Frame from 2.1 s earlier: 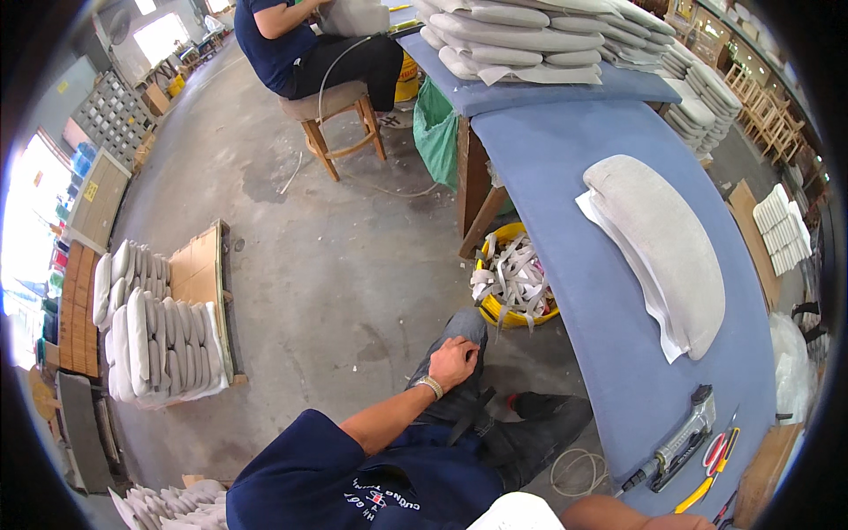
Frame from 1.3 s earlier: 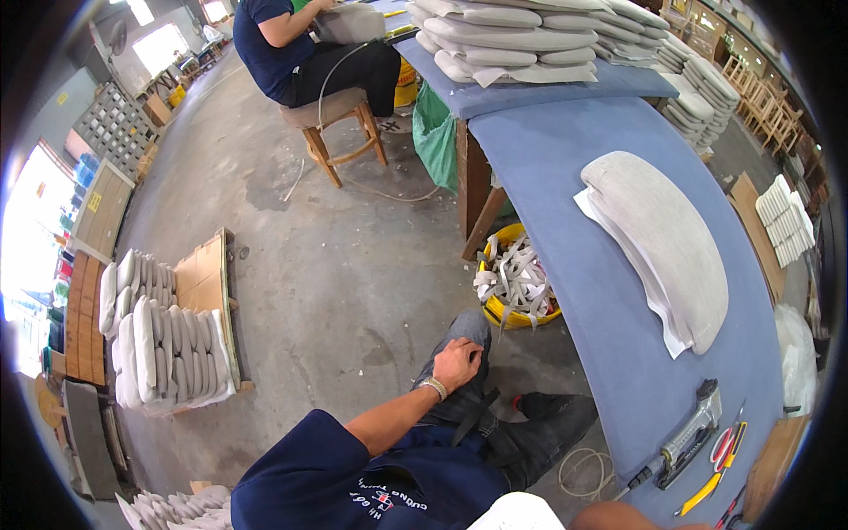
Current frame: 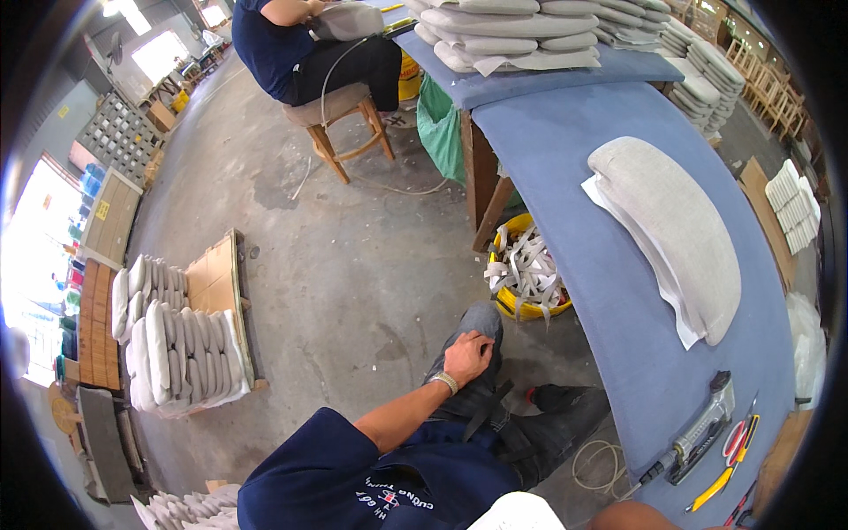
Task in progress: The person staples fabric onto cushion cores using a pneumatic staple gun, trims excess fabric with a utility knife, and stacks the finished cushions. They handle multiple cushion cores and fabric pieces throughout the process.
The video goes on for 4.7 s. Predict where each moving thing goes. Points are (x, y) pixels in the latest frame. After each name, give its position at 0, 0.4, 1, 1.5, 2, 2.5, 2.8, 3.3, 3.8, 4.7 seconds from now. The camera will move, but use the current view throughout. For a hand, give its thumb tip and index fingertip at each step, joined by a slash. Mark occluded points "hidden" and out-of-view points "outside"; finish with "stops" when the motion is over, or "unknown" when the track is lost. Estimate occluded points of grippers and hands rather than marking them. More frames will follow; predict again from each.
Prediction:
grey fabric-covered cushion: (669, 236) (669, 236) (669, 236) (669, 236) (669, 236) (669, 236) (669, 236) (669, 236) (679, 246) (717, 271)
small white and yellow stick: hidden hidden hidden (538, 341) (519, 330) hidden hidden hidden hidden hidden
left hand: (489, 347)/(490, 343) (490, 347)/(490, 343) (488, 346)/(489, 343) (488, 352)/(489, 347) (491, 353)/(491, 348) (487, 349)/(487, 346) (481, 349)/(483, 345) (571, 258)/(592, 240) (632, 199)/(650, 189) (667, 253)/(693, 224)

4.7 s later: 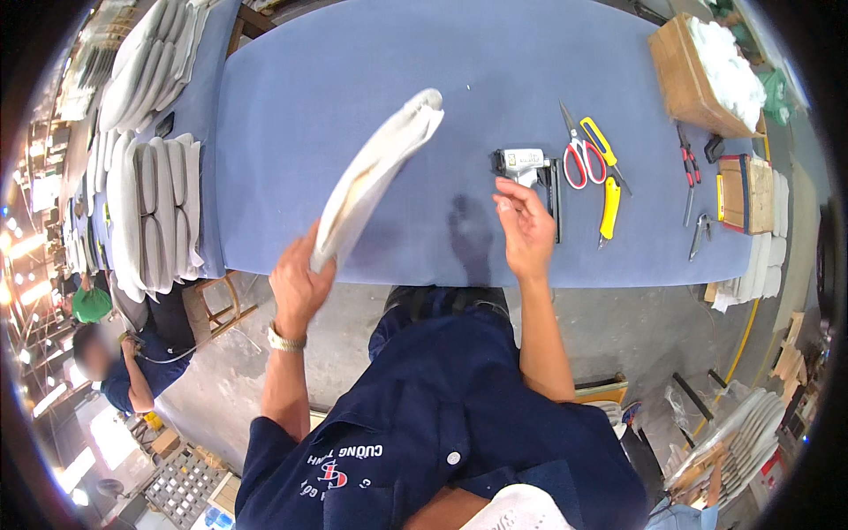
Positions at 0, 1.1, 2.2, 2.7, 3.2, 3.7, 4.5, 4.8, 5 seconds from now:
grey fabric-covered cushion: (374, 175) (402, 230) (396, 222) (398, 221) (411, 222) (406, 227) (393, 238) stops
pneumatic staple gun: (530, 182) (530, 182) (530, 182) (530, 182) (537, 181) (550, 226) (484, 269) stops
left hand: (331, 261)/(318, 220) (450, 164)/(469, 160) (451, 188)/(460, 156) (462, 212)/(455, 172) (462, 205)/(451, 167) (465, 216)/(457, 174) (449, 238)/(445, 186) stops
right hand: (502, 200)/(500, 184) (404, 223)/(413, 219) (464, 182)/(450, 189) (496, 196)/(493, 210) (517, 198)/(538, 181) (537, 220)/(549, 213) (461, 275)/(479, 261) (463, 281)/(480, 265) (464, 284)/(481, 263)

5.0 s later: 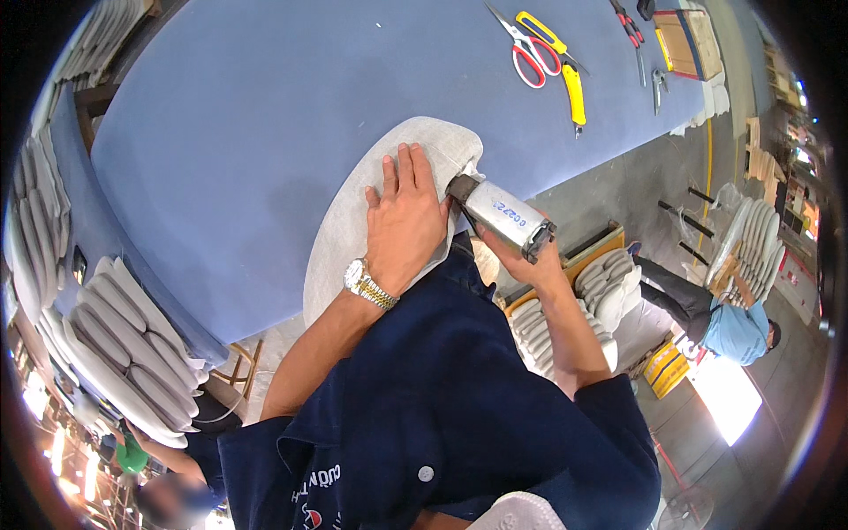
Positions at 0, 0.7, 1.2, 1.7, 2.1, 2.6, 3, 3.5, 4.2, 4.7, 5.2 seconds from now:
pneumatic staple gun: (501, 217) (500, 221) (499, 211) (488, 229) (490, 233) (490, 230) (487, 235) (485, 242) (477, 238) (471, 238) (476, 244)
left hand: (439, 202)/(413, 149) (436, 199)/(420, 149) (398, 166)/(391, 136) (429, 211)/(401, 152) (423, 214)/(395, 155) (422, 214)/(400, 153) (423, 220)/(404, 156) (418, 216)/(402, 150) (368, 160)/(362, 131) (399, 211)/(380, 160) (406, 229)/(372, 172)
right hand: (480, 237)/(485, 207) (481, 241)/(487, 215) (477, 226)/(481, 210) (463, 233)/(469, 215) (464, 243)/(469, 221) (470, 242)/(473, 222) (469, 245)/(470, 225) (465, 254)/(468, 231) (453, 246)/(456, 220) (452, 237)/(453, 215) (460, 248)/(461, 230)

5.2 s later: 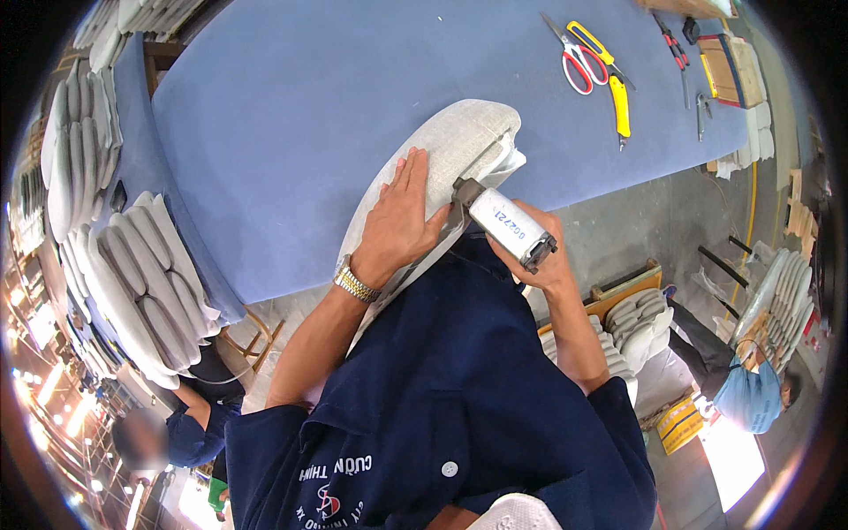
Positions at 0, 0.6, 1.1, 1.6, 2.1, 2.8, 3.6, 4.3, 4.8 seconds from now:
grey fabric-covered cushion: (417, 205) (417, 201) (420, 202) (419, 202) (413, 198) (455, 183) (433, 199) (426, 185) (426, 183)
pneumatic staple gun: (506, 225) (504, 225) (500, 232) (495, 243) (491, 216) (540, 164) (539, 187) (500, 220) (498, 223)
left hand: (442, 211)/(418, 152) (438, 212)/(418, 152) (443, 214)/(424, 152) (437, 220)/(423, 157) (440, 204)/(433, 147) (452, 126)/(454, 108) (484, 199)/(457, 139) (442, 206)/(415, 150) (442, 201)/(416, 146)
right hand: (492, 236)/(495, 219) (490, 236)/(492, 219) (483, 246)/(487, 224) (482, 252)/(486, 235) (473, 240)/(484, 206) (521, 176)/(523, 178) (523, 198)/(530, 175) (487, 237)/(481, 180) (484, 239)/(480, 187)

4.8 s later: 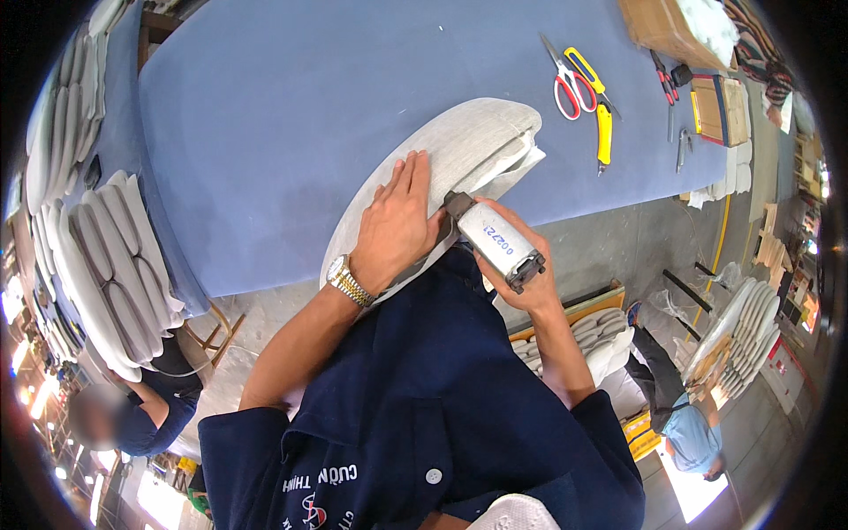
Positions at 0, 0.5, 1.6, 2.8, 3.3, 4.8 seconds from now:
pneumatic staple gun: (496, 240) (493, 240) (485, 233) (485, 247) (478, 255) (493, 233)
left hand: (438, 211)/(419, 154) (429, 217)/(422, 154) (412, 167)/(416, 141) (428, 225)/(410, 165) (421, 226)/(412, 167) (408, 177)/(409, 151)
right hand: (480, 254)/(482, 203) (476, 253)/(478, 203) (470, 246)/(471, 199) (470, 260)/(468, 212) (464, 267)/(460, 214) (471, 250)/(472, 203)

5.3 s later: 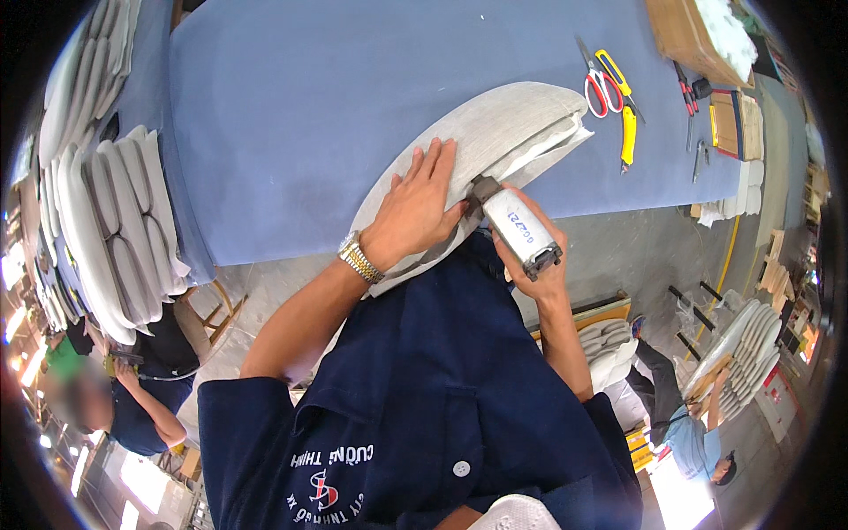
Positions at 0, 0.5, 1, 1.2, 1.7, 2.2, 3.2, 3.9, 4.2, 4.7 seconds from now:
grey fabric-covered cushion: (461, 175) (460, 168) (462, 167) (462, 168) (454, 173) (460, 175) (459, 171) (436, 150) (434, 141) (462, 166)
pneumatic staple gun: (517, 228) (505, 242) (503, 248) (501, 244) (493, 234) (492, 238) (483, 258) (454, 229) (496, 186) (541, 186)
left hand: (457, 206)/(446, 142) (447, 218)/(444, 148) (449, 211)/(446, 145) (446, 214)/(449, 145) (423, 163)/(418, 134) (441, 222)/(433, 152) (431, 224)/(424, 158) (415, 207)/(395, 148) (440, 190)/(409, 136) (408, 189)/(398, 164)
right hand: (496, 238)/(507, 189) (489, 251)/(492, 195) (490, 256)/(490, 205) (487, 254)/(486, 203) (476, 248)/(481, 194) (479, 243)/(484, 198) (472, 266)/(474, 215) (449, 246)/(439, 188) (483, 211)/(476, 165) (525, 210)/(520, 196)

